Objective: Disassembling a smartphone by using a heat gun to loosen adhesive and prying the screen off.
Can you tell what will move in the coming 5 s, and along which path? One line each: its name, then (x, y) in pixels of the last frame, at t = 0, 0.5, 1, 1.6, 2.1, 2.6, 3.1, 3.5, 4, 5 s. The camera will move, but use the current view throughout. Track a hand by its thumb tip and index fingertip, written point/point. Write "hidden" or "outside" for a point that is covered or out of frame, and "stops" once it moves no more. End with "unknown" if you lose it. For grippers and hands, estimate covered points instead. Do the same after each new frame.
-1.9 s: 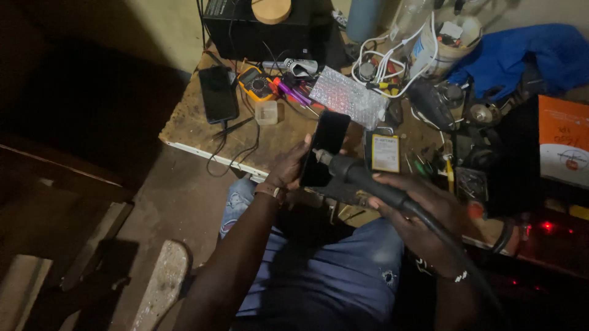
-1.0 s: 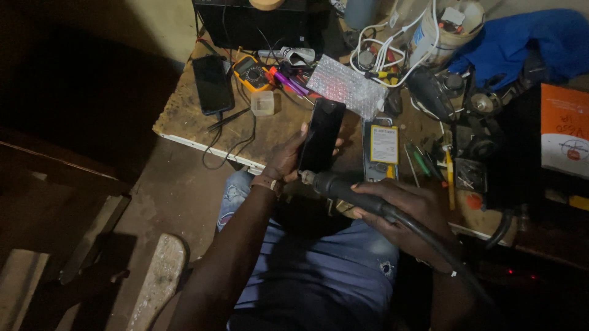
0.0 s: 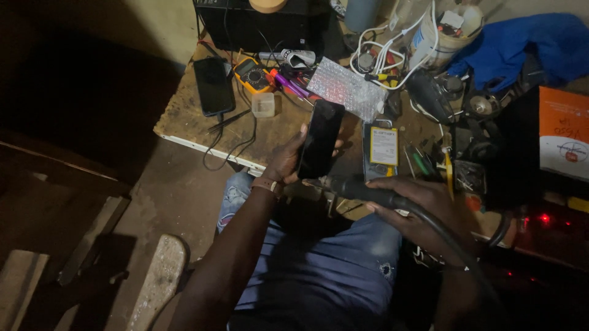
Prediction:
black hot air gun with hose: (361, 191) (362, 191) (356, 191) (355, 187) (360, 175) (365, 158) (365, 150) (365, 152) (372, 147) (385, 148)
left hand: (307, 123)/(335, 126) (305, 123)/(332, 121) (310, 125)/(331, 119) (309, 129)/(331, 124) (312, 127)/(333, 121) (312, 128)/(318, 125) (310, 131)/(329, 130) (310, 129)/(331, 128) (309, 128)/(330, 131) (309, 132)/(334, 128)
right hand: (374, 202)/(369, 185) (375, 201)/(368, 183) (368, 203)/(363, 182) (366, 203)/(364, 182) (372, 193)/(369, 171) (375, 179)/(378, 160) (378, 174)/(381, 157) (378, 175)/(381, 155) (380, 174)/(386, 155) (395, 168)/(401, 150)

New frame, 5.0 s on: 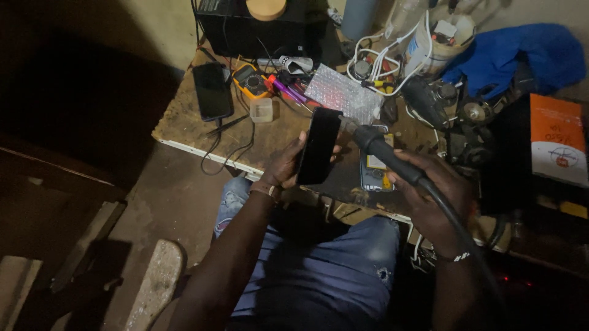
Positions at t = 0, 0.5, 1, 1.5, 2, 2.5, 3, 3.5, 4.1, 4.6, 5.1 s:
black hot air gun with hose: (383, 152) (379, 155) (371, 168) (367, 180) (364, 189) (364, 190) (359, 192) (349, 192) (349, 191) (353, 180) (349, 185)
left hand: (307, 135)/(331, 131) (305, 128)/(333, 128) (302, 130)/(324, 130) (303, 128)/(326, 129) (303, 128)/(324, 127) (297, 127)/(326, 128) (299, 125)/(329, 131) (304, 128)/(320, 121) (304, 129)/(318, 119) (309, 125)/(317, 118) (309, 127)/(318, 117)
right hand: (392, 172)/(398, 154) (388, 176)/(393, 157) (383, 182)/(384, 165) (377, 193)/(376, 175) (376, 200)/(375, 181) (375, 199)/(373, 181) (365, 204)/(364, 183) (363, 204)/(358, 184) (367, 204)/(360, 183) (368, 197)/(367, 175) (367, 201)/(363, 179)

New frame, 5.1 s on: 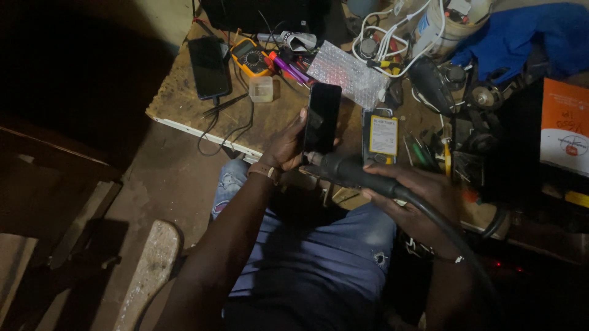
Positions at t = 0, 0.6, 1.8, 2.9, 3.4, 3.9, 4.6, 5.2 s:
black hot air gun with hose: (352, 173) (351, 181) (365, 177) (351, 170) (359, 159) (377, 144) (383, 141) (394, 138)
left hand: (313, 110)/(323, 100) (309, 112)/(325, 103) (305, 112)/(322, 102) (310, 111)/(323, 102) (308, 115)/(319, 109) (310, 117)/(329, 108) (310, 120)/(332, 111) (307, 119)/(328, 105)
right hand: (372, 189)/(368, 166) (370, 196)/(362, 174) (376, 187)/(374, 167) (367, 189)/(367, 166) (372, 179)/(375, 155) (389, 169)/(399, 148) (395, 169)/(403, 149) (402, 162)/(415, 141)

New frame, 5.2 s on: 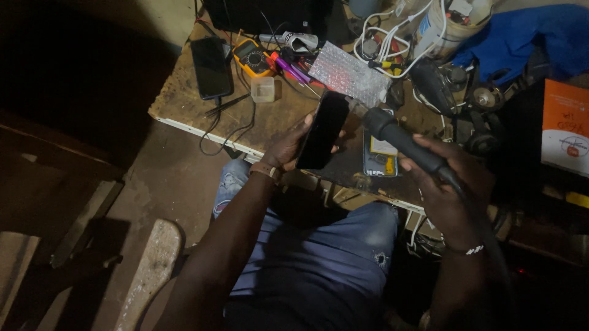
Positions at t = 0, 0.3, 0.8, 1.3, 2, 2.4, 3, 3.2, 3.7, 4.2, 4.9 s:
black smartphone: (324, 130) (324, 130) (323, 128) (324, 127) (325, 127) (326, 125) (324, 125) (323, 122) (325, 119) (321, 111) (317, 108)
black hot air gun with hose: (398, 137) (401, 137) (402, 138) (394, 140) (392, 145) (386, 154) (379, 170) (382, 170) (383, 171) (372, 172) (360, 183)
left hand: (310, 117)/(331, 104) (310, 117)/(331, 106) (309, 115)/(333, 113) (307, 114)/(333, 112) (308, 113)/(334, 108) (309, 111)/(340, 119) (309, 109)/(338, 117) (316, 108)/(335, 108) (316, 109)/(333, 108) (309, 96)/(336, 99) (302, 97)/(325, 93)
right hand: (406, 161)/(419, 140) (410, 160)/(423, 138) (410, 158)/(421, 137) (406, 161)/(416, 142) (403, 167)/(412, 150) (396, 171)/(400, 156) (386, 184)/(390, 165) (390, 179)/(391, 165) (391, 181)/(390, 163) (381, 186)/(387, 166) (365, 204)/(379, 188)

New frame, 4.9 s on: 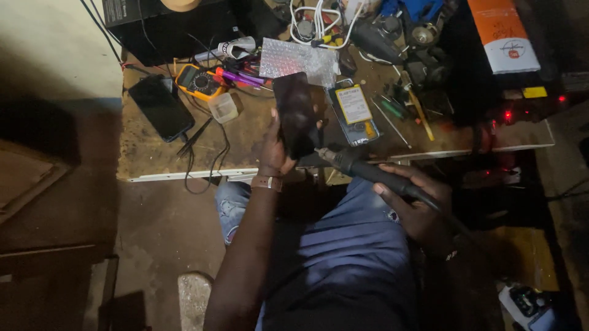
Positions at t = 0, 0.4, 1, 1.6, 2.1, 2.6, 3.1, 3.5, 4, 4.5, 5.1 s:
black smartphone: (296, 115) (298, 114) (302, 113) (311, 119) (309, 117) (308, 118) (309, 119) (311, 122) stops
black hot air gun with hose: (364, 171) (361, 171) (355, 169) (361, 149) (356, 174) (356, 175) (360, 147) (361, 131) (359, 116) (368, 110) (378, 106)
left hand: (279, 110)/(298, 98) (280, 111)/(290, 95) (285, 111)/(292, 94) (294, 113)/(299, 98) stops
right hand: (376, 187)/(383, 169) (376, 189)/(381, 172) (368, 186)/(375, 169) (378, 168)/(385, 150) (371, 190)/(376, 171) (373, 188)/(376, 171) (375, 164)/(381, 146) (375, 147)/(383, 130) (377, 135)/(385, 118) (383, 127)/(391, 111) (392, 121)/(400, 107)

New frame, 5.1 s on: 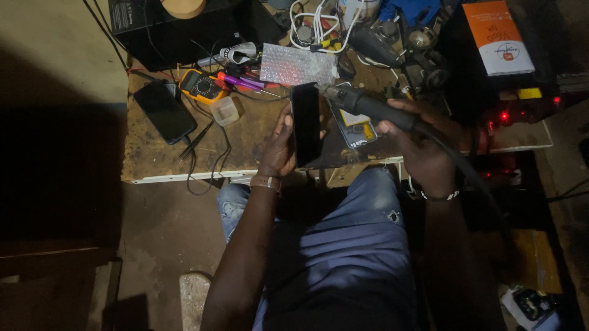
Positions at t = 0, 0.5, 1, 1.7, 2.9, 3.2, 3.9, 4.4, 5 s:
black hot air gun with hose: (370, 107) (362, 109) (363, 109) (372, 112) (367, 139) (367, 144) (367, 159) (363, 163) (358, 167)
right hand: (383, 121)/(391, 107) (375, 125)/(381, 110) (375, 127)/(383, 109) (384, 126)/(391, 109) (382, 151)/(388, 133) (382, 156)/(385, 139) (382, 168)/(387, 150) (379, 172)/(383, 154) (375, 177)/(378, 161)

